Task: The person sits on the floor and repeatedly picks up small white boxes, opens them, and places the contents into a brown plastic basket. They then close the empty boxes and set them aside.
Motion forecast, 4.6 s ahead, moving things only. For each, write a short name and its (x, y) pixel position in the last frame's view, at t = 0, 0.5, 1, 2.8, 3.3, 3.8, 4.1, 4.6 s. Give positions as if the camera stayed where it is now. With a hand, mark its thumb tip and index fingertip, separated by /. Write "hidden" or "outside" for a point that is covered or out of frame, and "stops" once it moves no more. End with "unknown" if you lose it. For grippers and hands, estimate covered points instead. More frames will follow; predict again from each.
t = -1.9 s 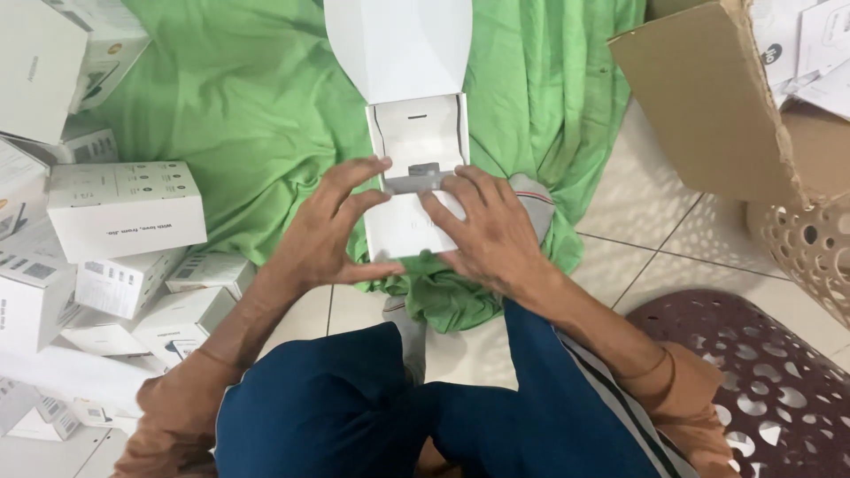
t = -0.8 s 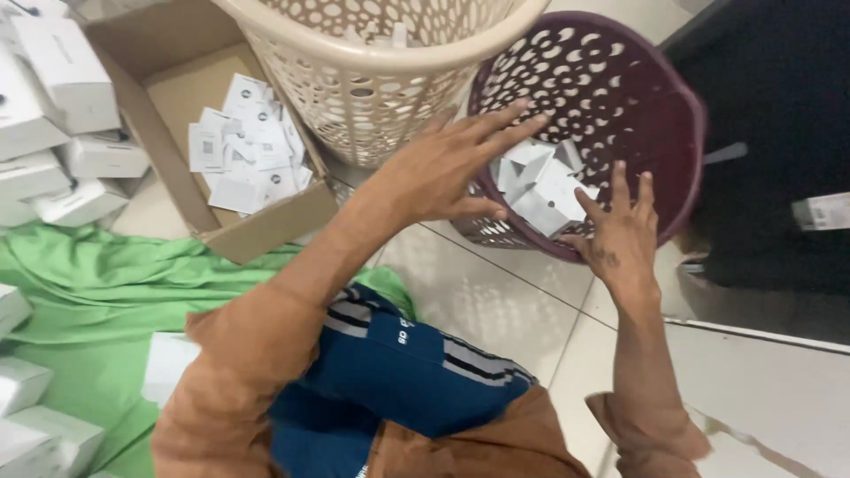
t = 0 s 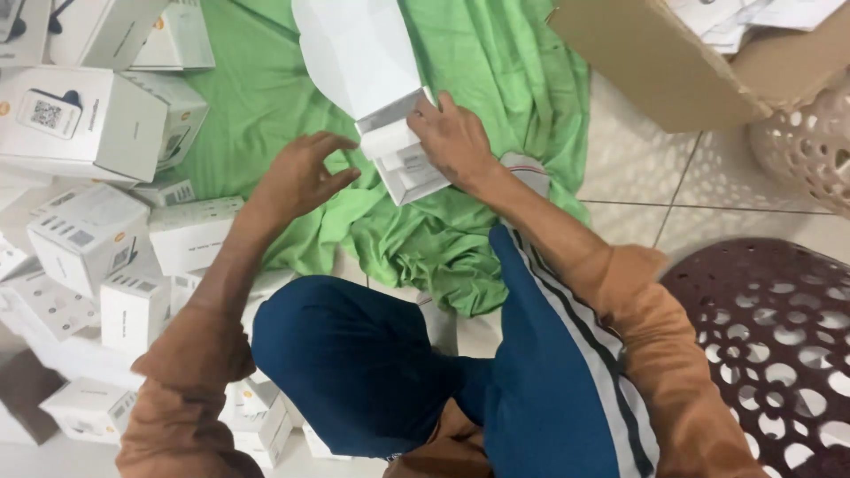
white Jio product box: (402, 143) (402, 143) (402, 143) (402, 143) (377, 151) (400, 139) (411, 156) (398, 68)
folded white cardboard divider: (396, 141) outside outside hidden hidden hidden hidden hidden
left hand: (360, 175)/(357, 147) outside unknown
right hand: (430, 134)/(420, 117) outside outside outside (382, 41)/(378, 84) (431, 119)/(411, 108) (435, 181)/(437, 118) (435, 77)/(426, 49)

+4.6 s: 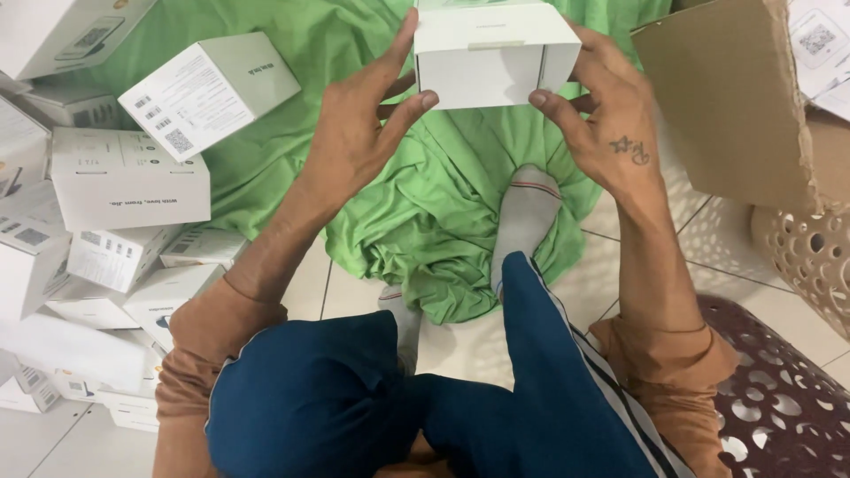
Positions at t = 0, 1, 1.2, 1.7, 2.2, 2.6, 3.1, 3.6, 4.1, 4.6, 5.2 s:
white Jio product box: (491, 56) (493, 64) (490, 64) (570, 26) hidden hidden hidden hidden hidden hidden hidden
white Jio product box: hidden (449, 211) (449, 211) (449, 211) (449, 211) (457, 205) (453, 187) (433, 119) (439, 119) (440, 116) (448, 132)
left hand: (431, 101)/(411, 13) (422, 72)/outside (418, 75)/(429, 1) (519, 50)/outside outside (434, 232)/(426, 167) (426, 229)/(407, 168) (386, 138)/(409, 165) (379, 128)/(409, 136) (378, 129)/(415, 156) (383, 124)/(405, 132)
right hand: (539, 94)/(546, 57) (516, 112)/(567, 35) (522, 117)/(563, 45) (565, 110)/(615, 16) outside (474, 218)/(489, 163) (480, 223)/(499, 150) (453, 187)/(424, 155) (449, 180)/(425, 133) (452, 184)/(423, 140) (460, 216)/(424, 142)

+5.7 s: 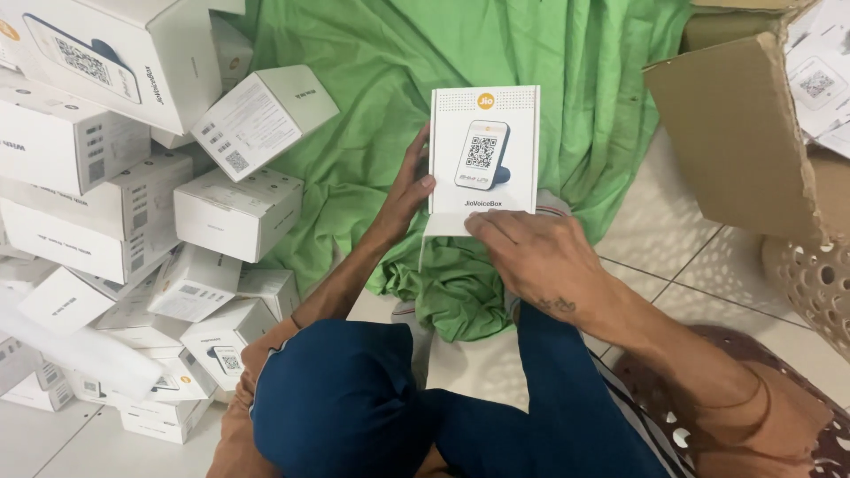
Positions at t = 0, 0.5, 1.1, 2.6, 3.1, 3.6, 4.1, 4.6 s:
white Jio product box: (483, 157) (498, 191) (742, 249) stops
folded white cardboard insert with hole: hidden (496, 194) (497, 171) (652, 126) (652, 126) (652, 126) (652, 126) hidden
folded white cardboard divider: hidden hidden hidden (730, 278) outside outside outside hidden
left hand: (432, 178)/(428, 124) (430, 201)/(427, 142) (451, 205)/(448, 168) (716, 309)/(788, 263) outside outside outside unknown
right hand: (496, 252)/(474, 224) (578, 139)/(564, 123) (495, 226)/(509, 141) (719, 320)/(744, 257) outside outside outside unknown

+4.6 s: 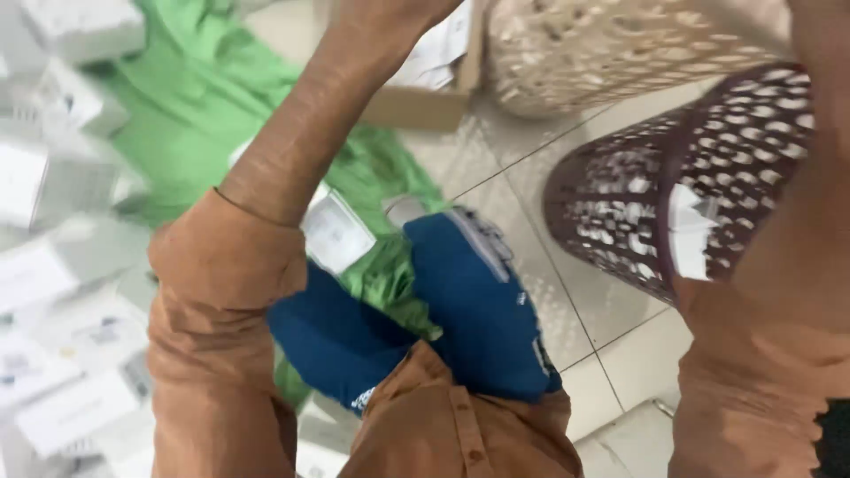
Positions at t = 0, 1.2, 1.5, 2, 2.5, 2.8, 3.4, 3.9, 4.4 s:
white Jio product box: (329, 228) (329, 228) (329, 228) (329, 228) (357, 235) (362, 230) (356, 239) (347, 235) (361, 251)
folded white cardboard insert with hole: hidden (469, 142) outside hidden hidden hidden hidden hidden hidden
white QR code leaflet: (335, 231) (335, 231) (335, 231) (335, 231) (375, 268) (375, 258) hidden hidden hidden

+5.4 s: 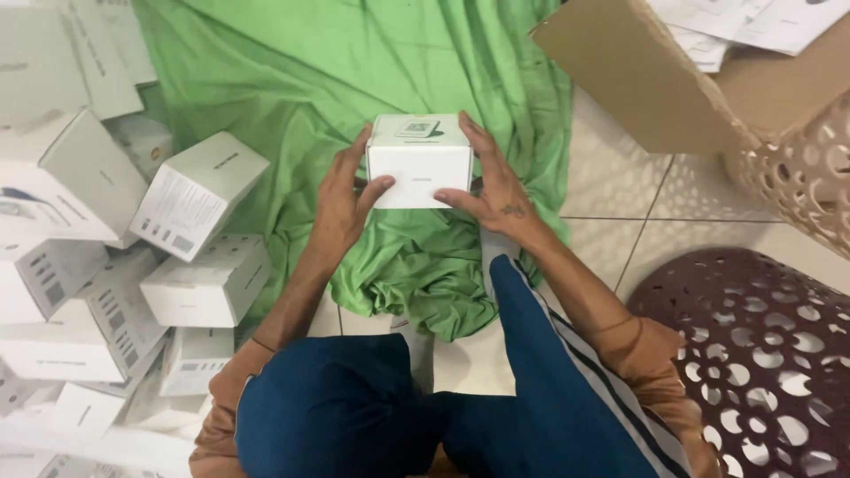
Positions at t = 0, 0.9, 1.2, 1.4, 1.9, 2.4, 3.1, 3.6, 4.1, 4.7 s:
white Jio product box: (199, 194) (199, 194) (199, 194) (199, 194) (213, 213) (426, 189) (430, 136) (442, 132) (370, 154) (392, 109)
left hand: (397, 184)/(372, 129) outside outside (92, 210)/(66, 198) (220, 270)/(136, 233) (385, 227)/(368, 181) (405, 184)/(381, 155) (389, 152)/(375, 107) (298, 96)/(337, 95) (371, 176)/(345, 118)
right hand: (439, 198)/(464, 120) outside outside (386, 146)/(389, 80) (248, 238)/(196, 154) (440, 176)/(448, 98) (447, 170)/(482, 86) (477, 152)/(492, 115) (422, 234)/(409, 202) (401, 182)/(364, 105)

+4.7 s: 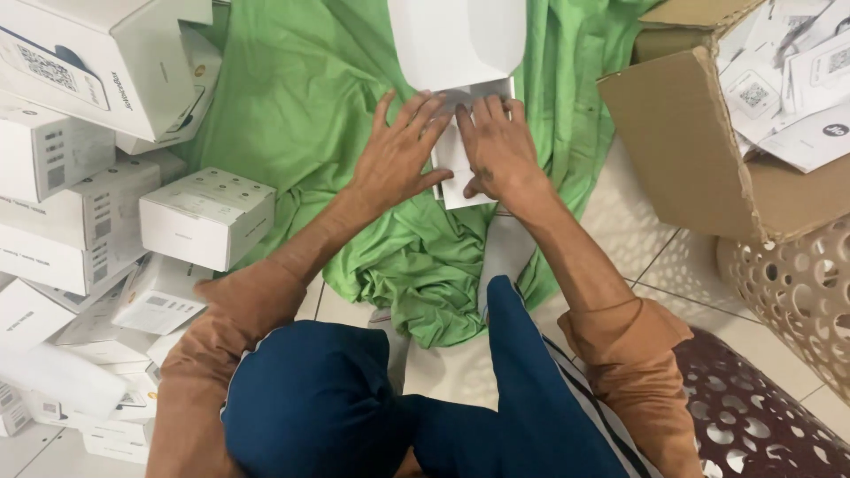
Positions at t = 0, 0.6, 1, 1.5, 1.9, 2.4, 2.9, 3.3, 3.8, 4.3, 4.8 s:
white Jio product box: (475, 133) (475, 133) (475, 133) (475, 133) (475, 133) (560, 159) (576, 175) (579, 178) (570, 178) (629, 193) (629, 193)
folded white cardboard insert with hole: (458, 146) (756, 329) outside outside hidden hidden hidden hidden hidden hidden hidden
folded white cardboard divider: hidden (688, 184) hidden hidden hidden (512, 151) (522, 155) (526, 160) (516, 155) (540, 159) outside
left hand: (447, 176)/(445, 115) (705, 315)/(705, 282) outside outside (488, 184)/(505, 143) (500, 153)/(512, 138) (511, 146)/(526, 124) (508, 167)/(534, 133) (500, 153)/(517, 135) (530, 163)/(551, 142) outside
right hand: (470, 189)/(462, 107) (704, 358)/(808, 296) outside outside (514, 168)/(523, 135) (524, 163)/(534, 147) (526, 173)/(540, 152) (524, 175)/(540, 151) (516, 160)/(533, 144) (549, 170)/(569, 143) outside

